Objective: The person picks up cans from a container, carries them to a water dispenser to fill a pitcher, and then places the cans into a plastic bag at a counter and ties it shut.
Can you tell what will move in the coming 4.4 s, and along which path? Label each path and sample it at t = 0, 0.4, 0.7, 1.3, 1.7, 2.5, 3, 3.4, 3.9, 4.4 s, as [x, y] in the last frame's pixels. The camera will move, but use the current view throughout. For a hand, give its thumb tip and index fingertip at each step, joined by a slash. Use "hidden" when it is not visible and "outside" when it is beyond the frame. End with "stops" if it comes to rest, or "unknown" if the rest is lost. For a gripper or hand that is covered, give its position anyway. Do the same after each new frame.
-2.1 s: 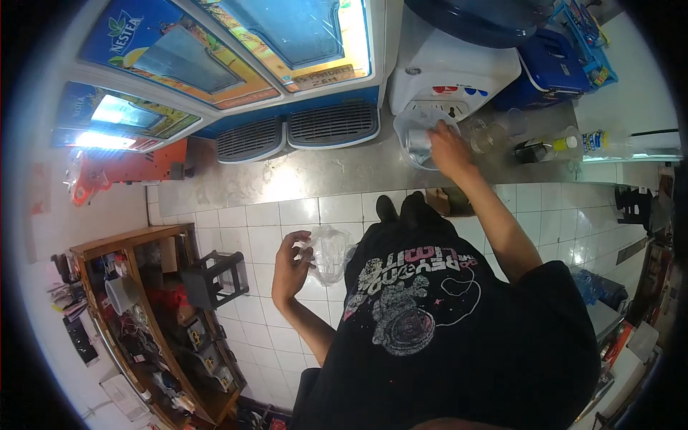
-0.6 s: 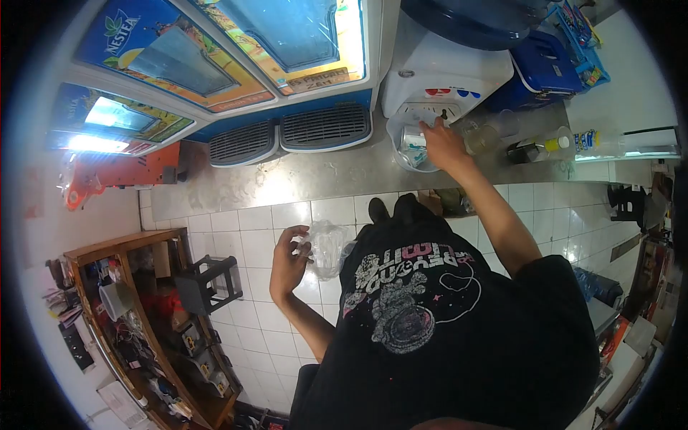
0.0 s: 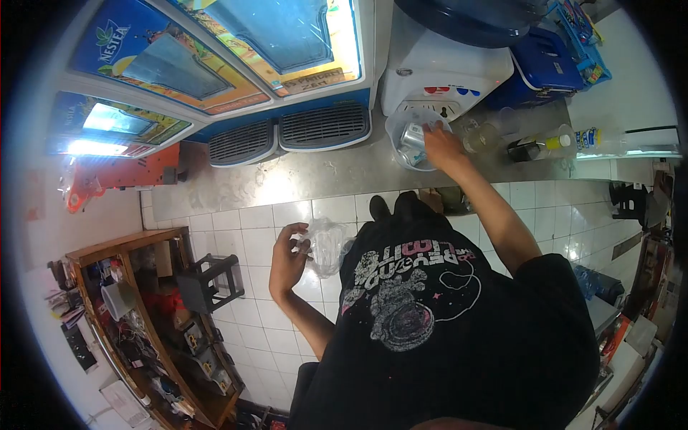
clear plastic bag: [326, 246] [330, 242] [331, 240] [321, 230] [335, 214] [354, 215] [346, 215] [340, 225] stops
white and teal labelled can: [413, 154] [413, 154] [413, 154] [417, 140] [417, 151] stops
left hand: [307, 243]/[306, 228] [311, 238]/[309, 223] [313, 235]/[311, 219] [305, 224]/[302, 214] [322, 206]/[320, 197] [345, 248]/[345, 210] [333, 236]/[323, 210] [315, 243]/[309, 214] stops
right hand: [432, 146]/[425, 128] [429, 148]/[420, 134] [427, 148]/[421, 138] [429, 148]/[426, 137] [336, 211]/[336, 211] [353, 236]/[351, 217] [352, 235]/[347, 228] [405, 155]/[399, 151] [417, 149]/[400, 141] [424, 142]/[424, 113]

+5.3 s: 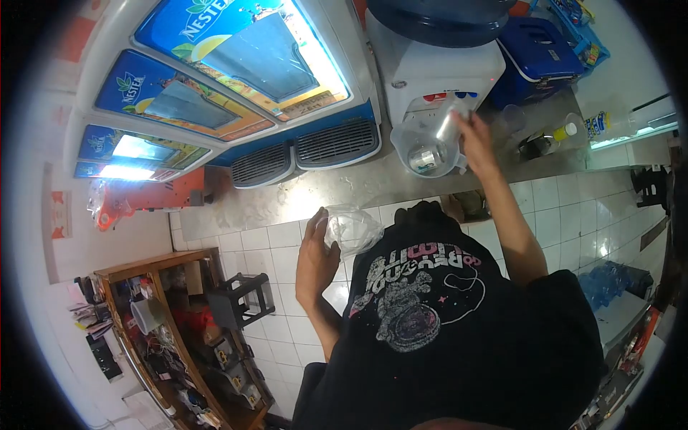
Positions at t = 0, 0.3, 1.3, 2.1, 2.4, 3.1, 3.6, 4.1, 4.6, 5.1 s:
clear plastic bag: [351, 229] [351, 234] [360, 226] [358, 230] [359, 229] [344, 243] stops
silver drink can: [451, 121] [455, 120] [447, 133] [451, 117] [438, 140] [373, 183] [379, 185] stops
left hand: [332, 244]/[326, 214] [330, 248]/[325, 219] [339, 241]/[336, 207] [337, 247]/[330, 212] [341, 244]/[335, 211] [324, 262]/[318, 232] stops
right hand: [455, 113]/[451, 111] [465, 110]/[458, 109] [444, 152]/[446, 114] [445, 127]/[456, 90] [434, 153]/[439, 121] [376, 193]/[366, 177] [419, 152]/[416, 133] [429, 162]/[418, 141] [424, 162]/[419, 141] [432, 157]/[431, 137]

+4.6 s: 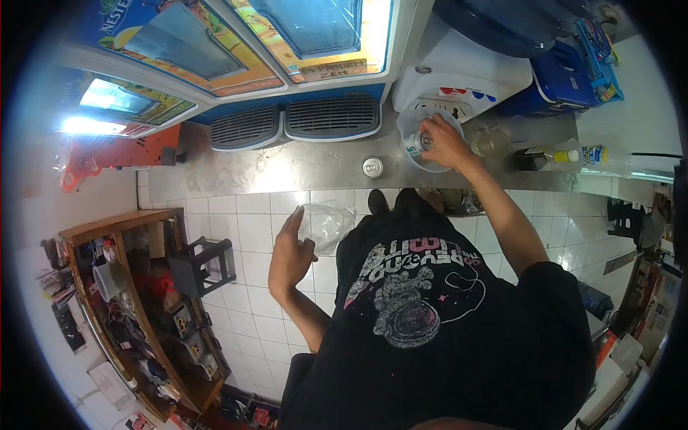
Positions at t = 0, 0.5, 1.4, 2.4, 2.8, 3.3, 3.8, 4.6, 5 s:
clear plastic bag: [327, 227] [327, 228] [313, 231] [323, 222] [298, 229] [335, 244] [328, 228] [323, 256] [295, 283]
white and teal labelled can: [420, 142] [427, 143] [457, 134] [344, 197] [321, 214] [325, 228] [291, 223] [299, 262] [284, 287]
left hand: [306, 245]/[302, 209] [306, 245]/[301, 210] [293, 253]/[288, 215] [311, 238]/[302, 204] [336, 259]/[312, 214] [405, 288]/[398, 239] [258, 244]/[278, 201] [280, 273]/[285, 254] [268, 299]/[270, 279]
right hand: [425, 154]/[425, 131] [436, 151]/[440, 130] [480, 108]/[466, 107] [359, 194]/[344, 161] [331, 239]/[308, 222] [334, 235]/[320, 220] [303, 251]/[291, 232] [368, 180]/[355, 169] [363, 180]/[347, 160]

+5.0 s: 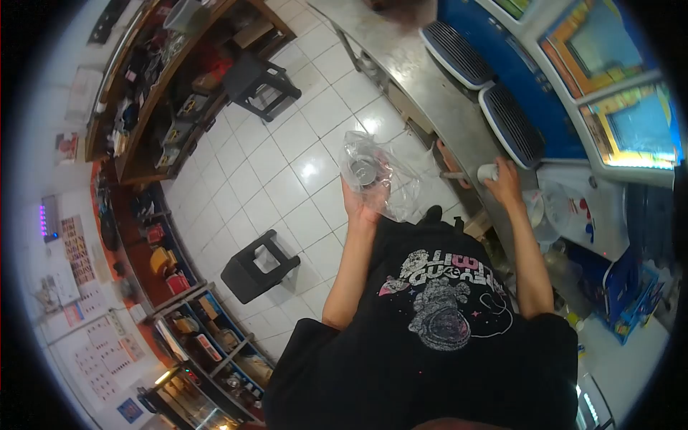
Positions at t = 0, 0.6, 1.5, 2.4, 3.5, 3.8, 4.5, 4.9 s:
clear plastic bag: [378, 177] [258, 160] [174, 180] [126, 198] [110, 168] [107, 165] [100, 167] [99, 167]
silver drink can: [489, 173] [237, 165] [131, 176] [117, 199] [115, 167] [114, 165] [103, 166] [101, 167]
white and teal labelled can: [363, 169] [242, 164] [171, 183] [126, 201] hidden hidden hidden hidden
left hand: [342, 162]/[363, 151] [228, 167]/[240, 149] [163, 190]/[167, 177] [123, 206]/[125, 194] [111, 170]/[111, 166] [111, 165]/[111, 162] [104, 171]/[102, 171] [98, 174]/[99, 173]
right hand: [489, 180]/[496, 158] [233, 187]/[209, 161] [129, 178]/[119, 177] [117, 200]/[110, 200] [108, 162]/[108, 161] [102, 158]/[102, 158] [98, 165]/[98, 164] [98, 165]/[99, 164]

